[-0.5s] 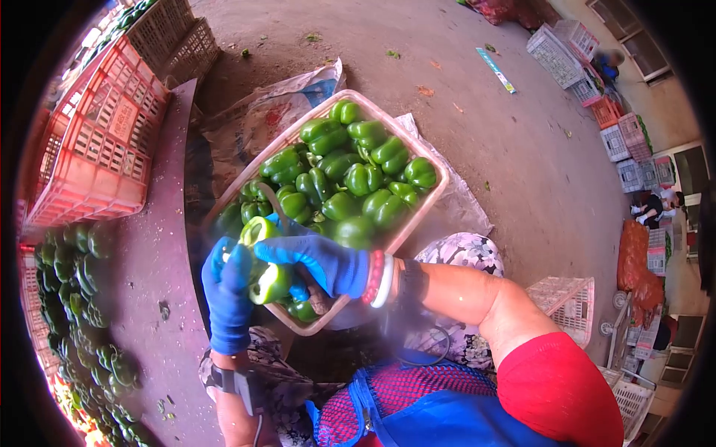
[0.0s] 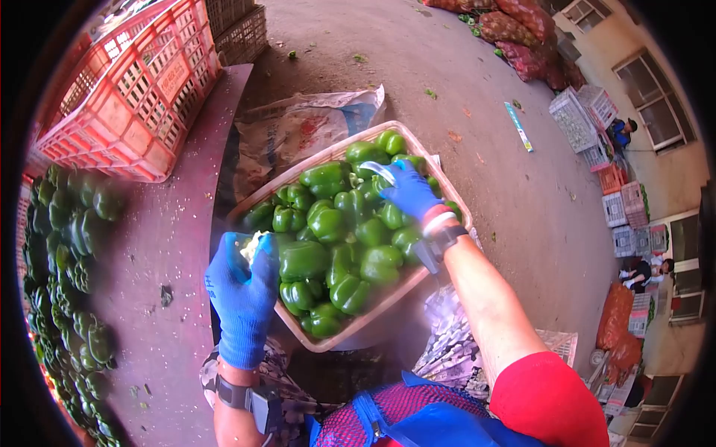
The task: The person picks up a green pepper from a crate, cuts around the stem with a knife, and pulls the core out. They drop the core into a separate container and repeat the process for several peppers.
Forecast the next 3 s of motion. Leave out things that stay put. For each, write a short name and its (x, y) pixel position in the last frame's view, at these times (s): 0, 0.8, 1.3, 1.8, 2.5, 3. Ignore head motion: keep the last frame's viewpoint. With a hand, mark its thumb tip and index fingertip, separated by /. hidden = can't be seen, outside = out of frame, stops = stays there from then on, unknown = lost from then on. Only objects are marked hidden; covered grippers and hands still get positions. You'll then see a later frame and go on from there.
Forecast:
curved knife with wooden handle: (388, 178) (425, 189) (352, 208) (323, 219) (278, 249) (330, 225)
whole green bell pepper: (100, 343) (100, 343) (100, 343) (112, 339) (240, 279) (303, 252)
left hand: (263, 236)/(260, 249) (189, 406)/(197, 396) (111, 362)/(90, 353) (119, 340)/(100, 323) (260, 306)/(231, 252) (322, 281)/(301, 213)
right hand: (383, 192)/(382, 168) (412, 162)/(408, 168) (344, 190)/(329, 196) (316, 211)/(304, 210) (276, 300)/(255, 238) (317, 272)/(300, 222)

